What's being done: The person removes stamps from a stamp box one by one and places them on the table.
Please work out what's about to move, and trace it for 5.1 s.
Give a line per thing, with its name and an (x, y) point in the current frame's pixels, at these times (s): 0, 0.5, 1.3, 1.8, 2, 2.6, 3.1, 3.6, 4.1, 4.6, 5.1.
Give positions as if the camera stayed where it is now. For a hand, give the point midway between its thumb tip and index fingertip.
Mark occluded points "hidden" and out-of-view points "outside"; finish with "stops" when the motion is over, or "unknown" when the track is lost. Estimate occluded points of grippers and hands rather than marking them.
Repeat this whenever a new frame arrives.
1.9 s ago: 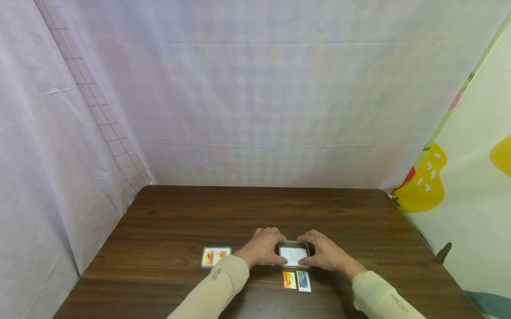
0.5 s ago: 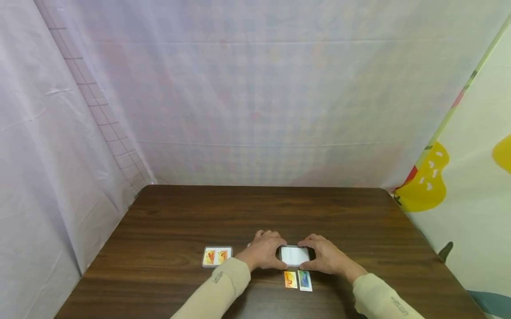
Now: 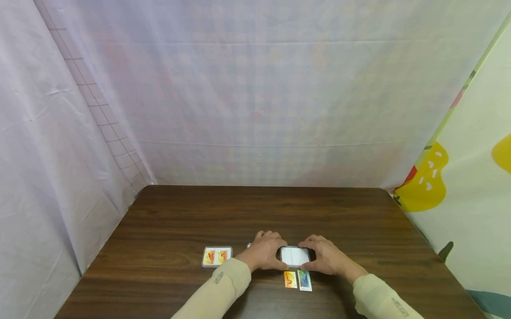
left hand: (294, 254) (294, 254) (294, 255) (294, 255) (295, 253) (293, 246) (279, 241) (271, 241) (264, 244) (263, 249) (263, 249)

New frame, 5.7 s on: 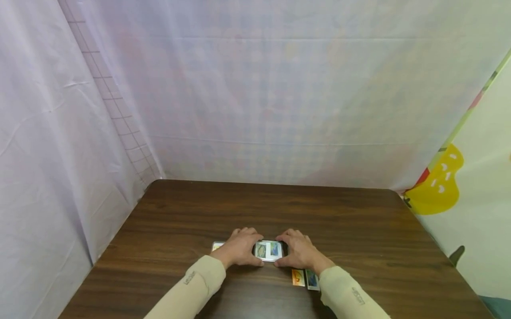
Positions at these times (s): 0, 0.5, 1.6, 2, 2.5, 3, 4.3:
clear plastic box lid: (269, 250) (268, 251) (269, 250) (269, 250) (263, 247) (259, 242) (256, 230)
left hand: (270, 248) (270, 247) (271, 248) (271, 248) (265, 244) (260, 239) (258, 227)

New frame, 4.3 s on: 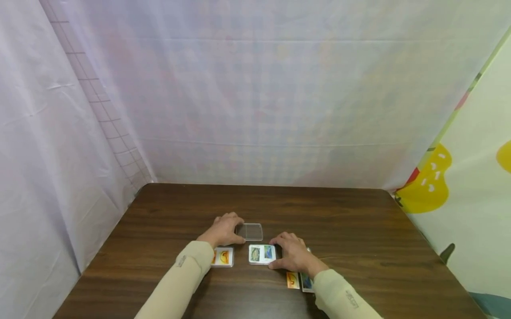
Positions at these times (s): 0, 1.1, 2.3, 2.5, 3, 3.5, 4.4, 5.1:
left hand: (252, 229) (251, 227) (259, 228) (259, 229) (261, 238) (263, 243) stops

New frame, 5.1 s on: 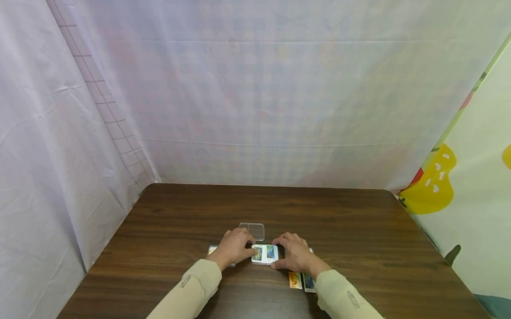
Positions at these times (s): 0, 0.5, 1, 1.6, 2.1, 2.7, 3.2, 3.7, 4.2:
green postage stamp: (258, 253) (257, 253) (258, 252) (258, 252) (257, 252) (259, 250) (258, 255) (258, 265) (259, 276)
left hand: (264, 246) (264, 245) (263, 244) (263, 242) (262, 242) (262, 244) (261, 250) (262, 259) (263, 271)

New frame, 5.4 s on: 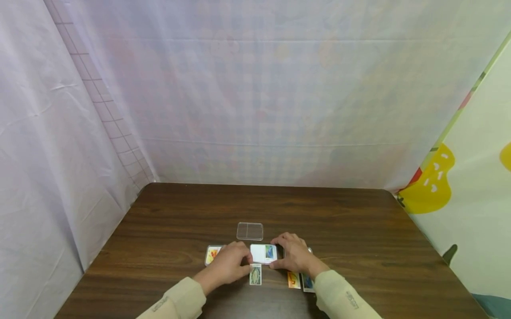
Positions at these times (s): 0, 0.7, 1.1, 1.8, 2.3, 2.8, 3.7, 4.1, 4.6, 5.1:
left hand: (259, 264) (258, 263) (260, 258) (268, 246) (272, 242) stops

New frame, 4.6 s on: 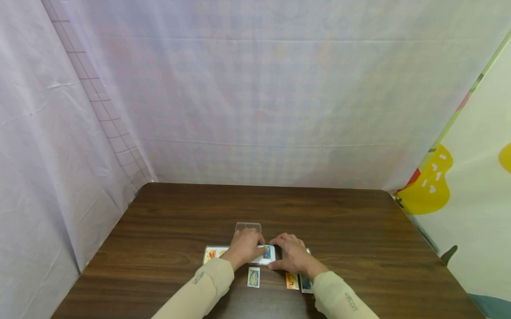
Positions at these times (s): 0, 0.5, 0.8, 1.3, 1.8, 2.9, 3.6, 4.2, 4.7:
blue postage stamp: (267, 253) (267, 252) (266, 252) (265, 252) (265, 251) (268, 247) (268, 260) (268, 281) (269, 281)
left hand: (272, 246) (272, 246) (271, 247) (271, 245) (271, 243) (272, 244) (271, 255) (271, 274) (272, 275)

